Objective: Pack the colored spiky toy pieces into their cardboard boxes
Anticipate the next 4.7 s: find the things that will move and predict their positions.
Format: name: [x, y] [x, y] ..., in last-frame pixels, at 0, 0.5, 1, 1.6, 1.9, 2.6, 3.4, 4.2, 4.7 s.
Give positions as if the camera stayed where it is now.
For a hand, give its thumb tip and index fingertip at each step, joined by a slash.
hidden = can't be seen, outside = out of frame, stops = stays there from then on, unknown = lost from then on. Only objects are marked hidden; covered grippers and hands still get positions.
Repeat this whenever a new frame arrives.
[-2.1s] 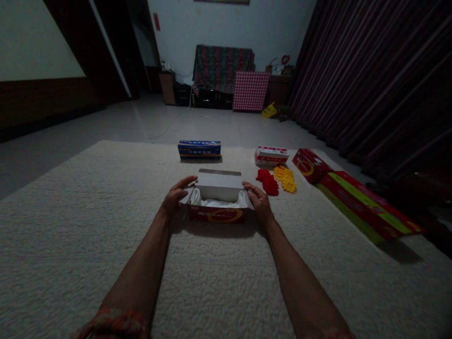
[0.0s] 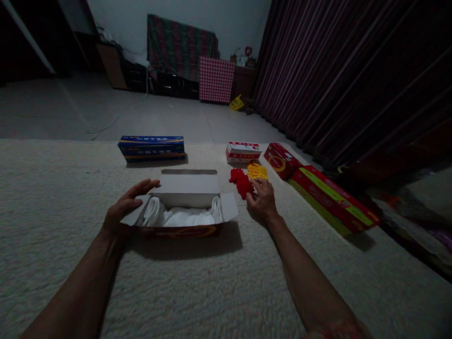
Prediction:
solid red spiky toy piece: [246, 191] [246, 192] [248, 194] [245, 204] [245, 204] [176, 211] [180, 214] [168, 219] [167, 220]
right hand: [250, 193]/[248, 182] [245, 197]/[246, 185] [246, 199]/[247, 187] [246, 202]/[244, 197] [243, 211]/[243, 204] [180, 221]/[174, 207] [184, 223]/[182, 213] [170, 222]/[163, 229] [174, 209]/[170, 220]

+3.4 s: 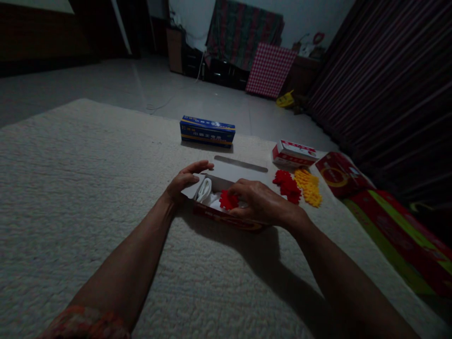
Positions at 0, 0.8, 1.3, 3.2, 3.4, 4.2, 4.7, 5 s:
solid red spiky toy piece: [229, 201] [215, 202] stops
red spiky square frame piece: hidden hidden hidden [287, 217] [298, 205] [232, 207] stops
right hand: [232, 210]/[229, 200] [217, 205]/[210, 209] [225, 194]/[219, 203] [291, 225]/[286, 217] [296, 211]/[296, 202] [237, 215]/[235, 209] [231, 214]/[235, 210] [232, 214]/[234, 210]

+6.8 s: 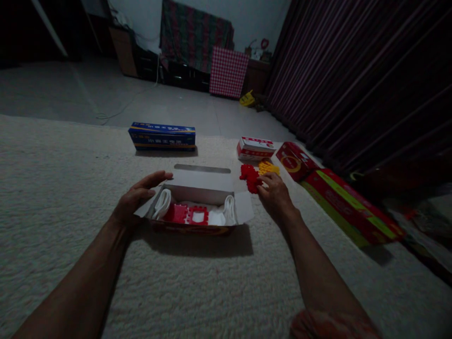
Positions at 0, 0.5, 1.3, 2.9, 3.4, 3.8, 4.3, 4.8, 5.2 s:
red spiky window piece: [255, 186] [258, 190] hidden [216, 218] [216, 217] [216, 218] [216, 219] hidden hidden

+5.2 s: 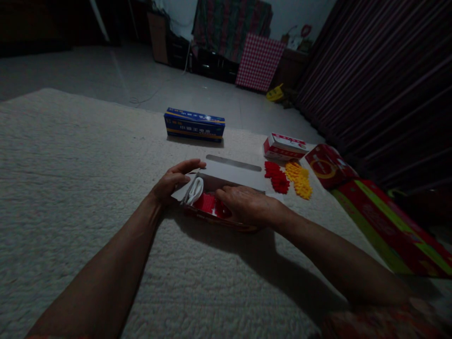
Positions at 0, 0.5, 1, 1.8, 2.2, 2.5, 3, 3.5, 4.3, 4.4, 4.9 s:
red spiky square frame piece: [223, 209] [230, 207] [236, 209] hidden hidden hidden hidden hidden hidden hidden hidden
red spiky window piece: hidden hidden [240, 209] [252, 211] stops
solid red spiky toy piece: hidden hidden hidden hidden [282, 185] [281, 185] [293, 179] [220, 200] [213, 203] [213, 203] [211, 206]
right hand: [222, 215]/[219, 203] [234, 212]/[230, 207] [241, 214]/[237, 207] [255, 196]/[254, 197] [291, 179]/[288, 172] [286, 183]/[283, 178] [295, 175]/[291, 172] [225, 193]/[225, 194] [208, 209]/[212, 204] [209, 209]/[213, 205] [212, 207]/[207, 204]

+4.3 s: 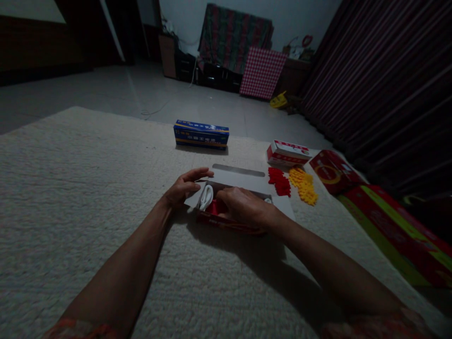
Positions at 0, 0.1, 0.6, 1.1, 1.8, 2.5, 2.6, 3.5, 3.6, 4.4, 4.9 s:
red spiky square frame piece: hidden hidden hidden hidden hidden hidden hidden hidden [287, 187] [282, 189] [270, 185]
right hand: [213, 213]/[217, 208] [214, 213]/[218, 209] [217, 211]/[213, 208] [220, 209]/[213, 206] [227, 217]/[228, 214] [225, 218]/[225, 213] [227, 218]/[226, 213] [262, 188]/[261, 190] [286, 176]/[283, 179] [286, 186]/[282, 184] [272, 179]/[268, 178]

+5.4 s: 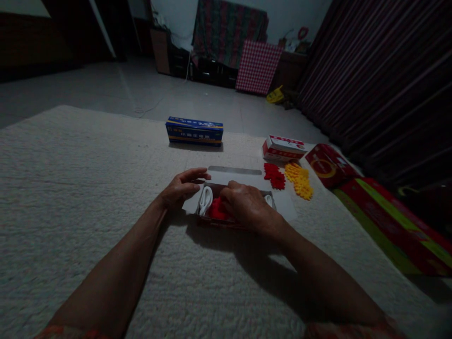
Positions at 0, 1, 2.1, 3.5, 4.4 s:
red spiky window piece: [278, 183] [279, 182] [247, 208] [247, 213] [247, 213]
right hand: [227, 198]/[226, 202] [284, 182]/[282, 173] [252, 198]/[249, 200] [280, 177]/[278, 172] [288, 176]/[284, 173]

